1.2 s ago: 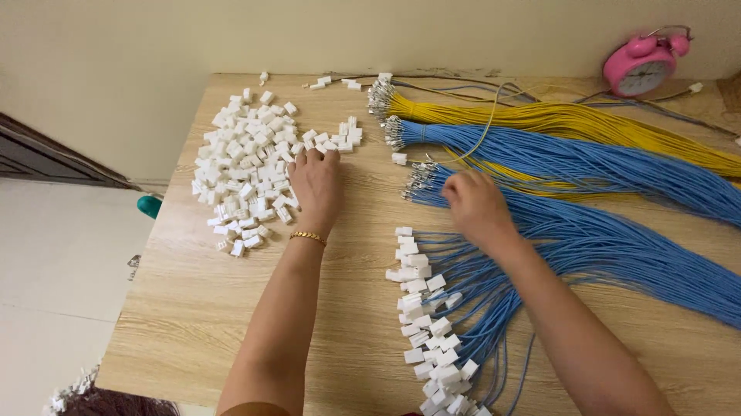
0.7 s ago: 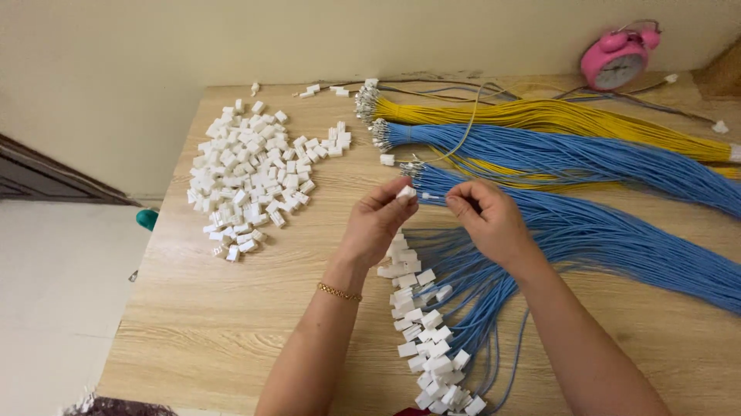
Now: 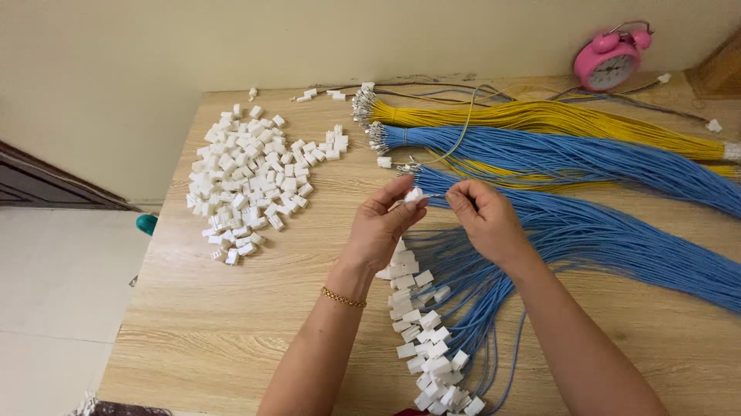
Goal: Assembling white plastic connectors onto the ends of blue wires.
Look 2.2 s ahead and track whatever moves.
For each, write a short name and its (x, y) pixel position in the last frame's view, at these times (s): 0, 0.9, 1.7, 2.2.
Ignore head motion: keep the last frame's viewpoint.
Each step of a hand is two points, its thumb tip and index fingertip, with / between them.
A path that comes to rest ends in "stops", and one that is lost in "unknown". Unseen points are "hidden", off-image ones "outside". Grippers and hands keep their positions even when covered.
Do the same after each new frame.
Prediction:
left hand: (412, 203)/(411, 180) (403, 187)/(413, 189) (403, 187)/(412, 186) (414, 191)/(420, 192)
right hand: (448, 195)/(449, 198) (445, 202)/(446, 202) (437, 207)/(445, 210) (434, 207)/(441, 209)

